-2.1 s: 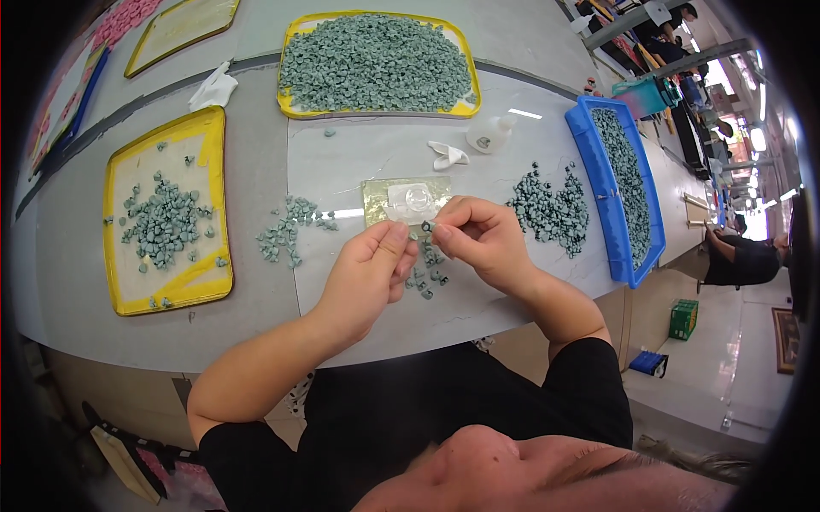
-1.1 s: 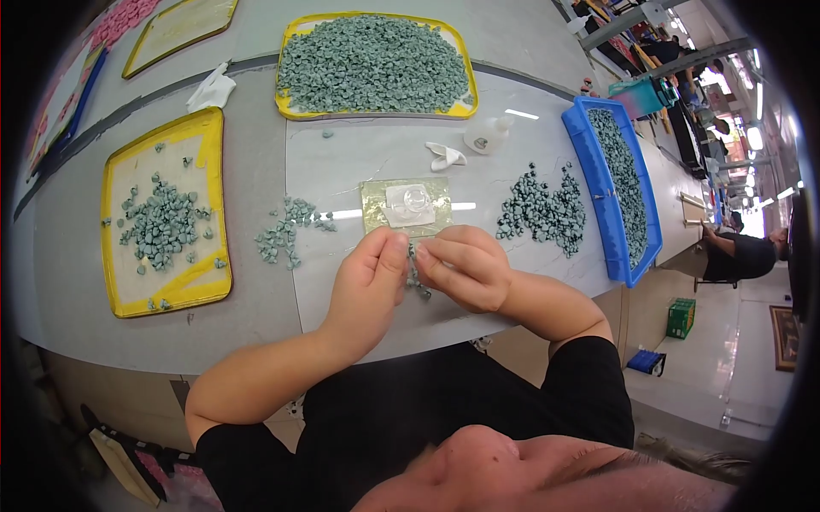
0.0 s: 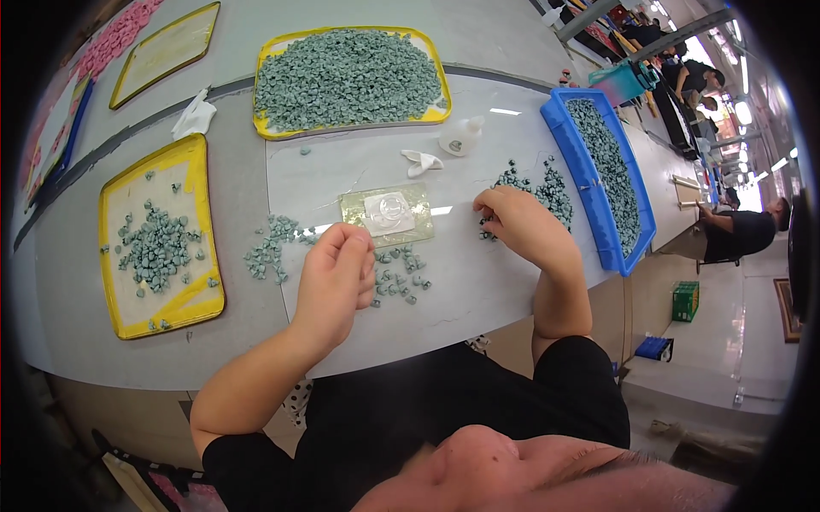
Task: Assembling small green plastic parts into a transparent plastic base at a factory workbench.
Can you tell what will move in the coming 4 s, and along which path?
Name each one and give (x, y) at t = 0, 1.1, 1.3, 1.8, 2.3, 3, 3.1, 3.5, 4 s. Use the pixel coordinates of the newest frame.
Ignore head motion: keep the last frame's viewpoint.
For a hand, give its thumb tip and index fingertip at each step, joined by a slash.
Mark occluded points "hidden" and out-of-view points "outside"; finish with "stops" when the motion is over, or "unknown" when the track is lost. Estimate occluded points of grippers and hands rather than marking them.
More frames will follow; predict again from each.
small green plastic part: hidden hidden hidden (451, 211) (442, 206) (405, 209) (402, 210) (401, 219) (390, 241)
left hand: (366, 235)/(369, 251) (362, 228)/(376, 240) (354, 223)/(371, 224) (396, 236)/(408, 227) (391, 232)/(393, 224) (362, 229)/(369, 256) (362, 230)/(371, 252) (362, 230)/(367, 253) (372, 232)/(380, 260)
right hand: (488, 222)/(481, 208) (461, 227)/(457, 218) (459, 232)/(455, 222) (464, 223)/(465, 214) (455, 221)/(454, 211) (428, 229)/(415, 210) (426, 231)/(413, 211) (415, 230)/(412, 219) (404, 250)/(403, 238)

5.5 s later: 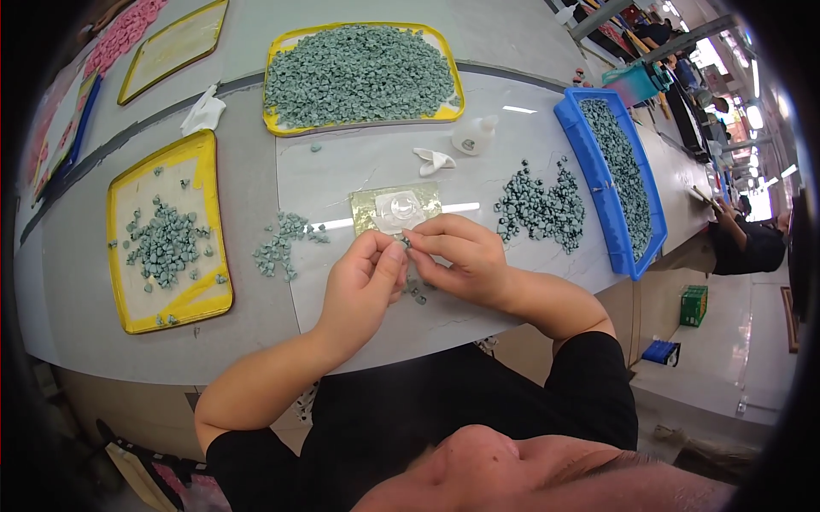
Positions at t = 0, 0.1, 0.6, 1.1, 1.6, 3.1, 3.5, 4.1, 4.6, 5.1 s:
small green plastic part: hidden hidden (509, 204) (436, 231) (420, 234) (415, 219) (397, 243) (394, 254) (395, 243) (400, 237)
left hand: (397, 245)/(400, 258) (402, 245)/(402, 259) (404, 252)/(409, 255) (406, 243)/(416, 245) (411, 248)/(414, 240) (381, 228)/(383, 231) (381, 232)/(387, 254) (382, 249)/(384, 264) (386, 245)/(389, 258) (394, 243)/(392, 252)
right hand: (419, 252)/(409, 236) (422, 252)/(414, 236) (514, 207)/(509, 199) (445, 237)/(437, 219) (439, 245)/(432, 228) (426, 228)/(425, 222) (415, 253)/(408, 242) (405, 263)/(405, 256) (407, 254)/(405, 239) (412, 249)/(408, 237)

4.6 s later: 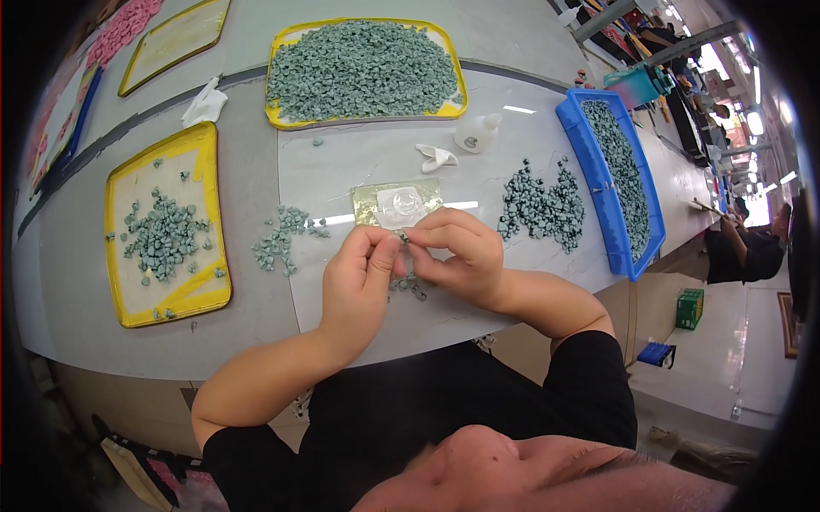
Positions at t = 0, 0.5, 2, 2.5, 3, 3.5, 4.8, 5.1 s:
small green plastic part: hidden hidden (415, 232) (427, 195) (418, 203) (408, 231) stops
left hand: (394, 239)/(395, 253) (401, 237)/(399, 247) (409, 234)/(419, 230) (398, 229)/(407, 215) (383, 223)/(387, 226) (392, 226)/(400, 244) (390, 235)/(394, 247) (395, 234)/(397, 246)
right hand: (414, 249)/(413, 234) (418, 243)/(415, 231) (431, 243)/(428, 228) (446, 215)/(440, 196) (432, 217)/(429, 205) (424, 245)/(425, 233) (413, 242)/(409, 230) (426, 232)/(419, 220)

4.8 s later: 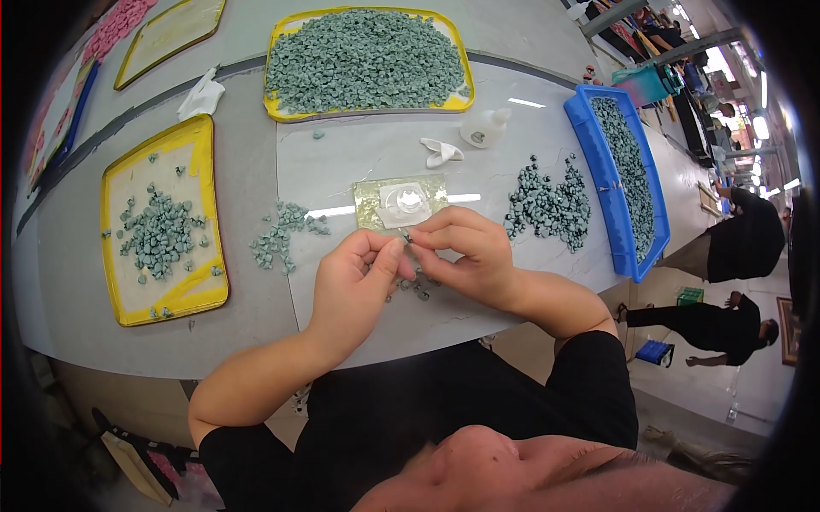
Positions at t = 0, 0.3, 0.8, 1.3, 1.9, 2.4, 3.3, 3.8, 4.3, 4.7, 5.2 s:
small green plastic part: hidden hidden hidden hidden hidden (424, 276) (432, 208) (426, 207) (423, 234) (412, 251) (403, 263)
left hand: (397, 245)/(401, 256) (402, 242)/(404, 255) (361, 267)/(366, 236) (298, 260)/(306, 248) (350, 295)/(366, 306) (408, 280)/(426, 280) (399, 255)/(406, 242) (393, 247)/(397, 231) (389, 233)/(397, 259) (394, 231)/(385, 275) (395, 240)/(389, 283)
right hand: (421, 251)/(418, 239) (435, 240)/(428, 228) (513, 204)/(512, 195) (496, 233)/(493, 222) (430, 277)/(428, 275) (439, 278)/(442, 270) (454, 227)/(446, 207) (443, 224)/(435, 208) (435, 235)/(433, 238) (429, 259)/(427, 249) (426, 278)/(416, 263)

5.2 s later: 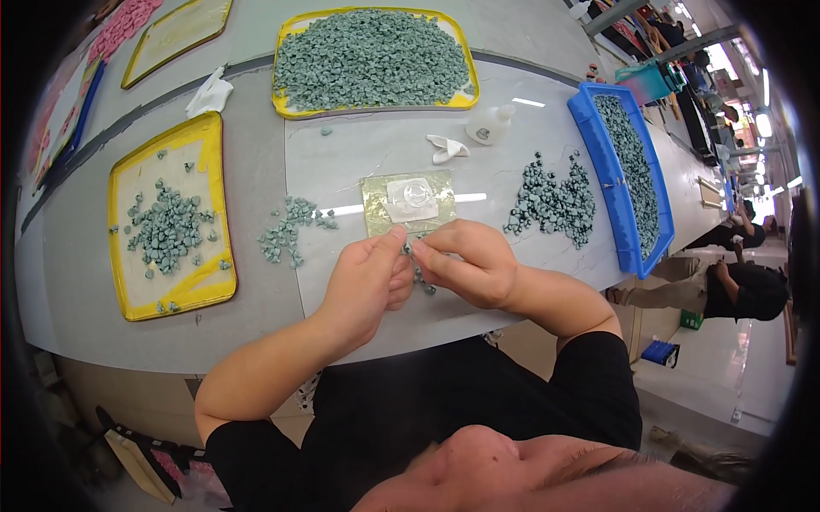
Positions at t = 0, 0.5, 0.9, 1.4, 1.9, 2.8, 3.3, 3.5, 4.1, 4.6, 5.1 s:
small green plastic part: hidden hidden hidden (447, 233) (409, 250) (442, 194) (436, 195) (436, 200) (425, 230) (418, 237) (412, 235)
left hand: (400, 226)/(393, 267) (392, 230)/(402, 270) (384, 225)/(405, 237) (404, 241)/(418, 251) (399, 243)/(412, 260) (400, 222)/(409, 236) (405, 231)/(408, 224) (404, 230)/(404, 222) (404, 219)/(409, 250) (405, 223)/(411, 249) (397, 227)/(411, 245)
right hand: (429, 264)/(420, 248) (429, 262)/(421, 244) (533, 194)/(531, 189) (461, 237)/(458, 224) (427, 261)/(413, 243) (464, 212)/(455, 194) (451, 209)/(446, 190) (446, 206)/(444, 201) (435, 238)/(434, 225) (432, 255)/(428, 240) (420, 244)/(421, 232)

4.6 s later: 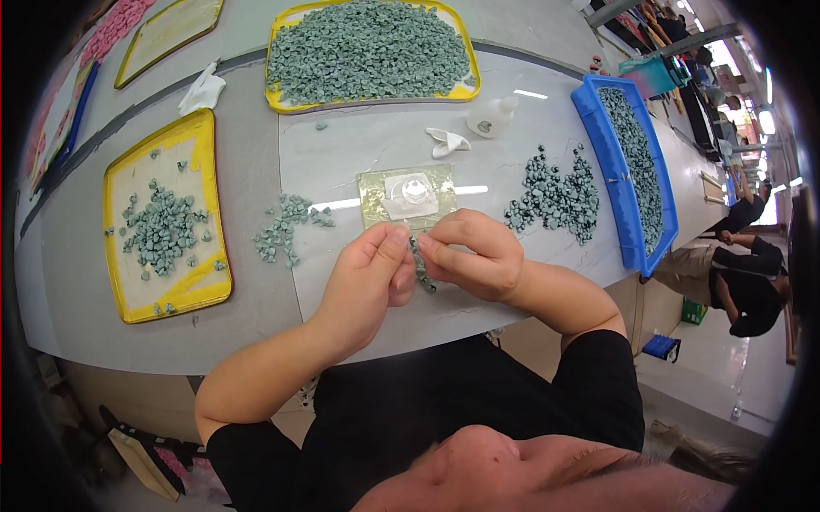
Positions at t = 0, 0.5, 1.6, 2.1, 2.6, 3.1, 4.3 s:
small green plastic part: hidden hidden hidden hidden hidden (539, 168) (425, 244)
left hand: (399, 227)/(405, 255) (391, 231)/(406, 250) (406, 239)/(410, 256) (405, 236)/(409, 263) (429, 249)/(428, 279) (401, 229)/(404, 216) (416, 247)/(423, 253)
right hand: (429, 260)/(424, 245) (416, 248)/(416, 236) (429, 247)/(431, 236) (433, 247)/(429, 230) (516, 174)/(509, 162) (544, 175)/(542, 166) (440, 249)/(435, 236)

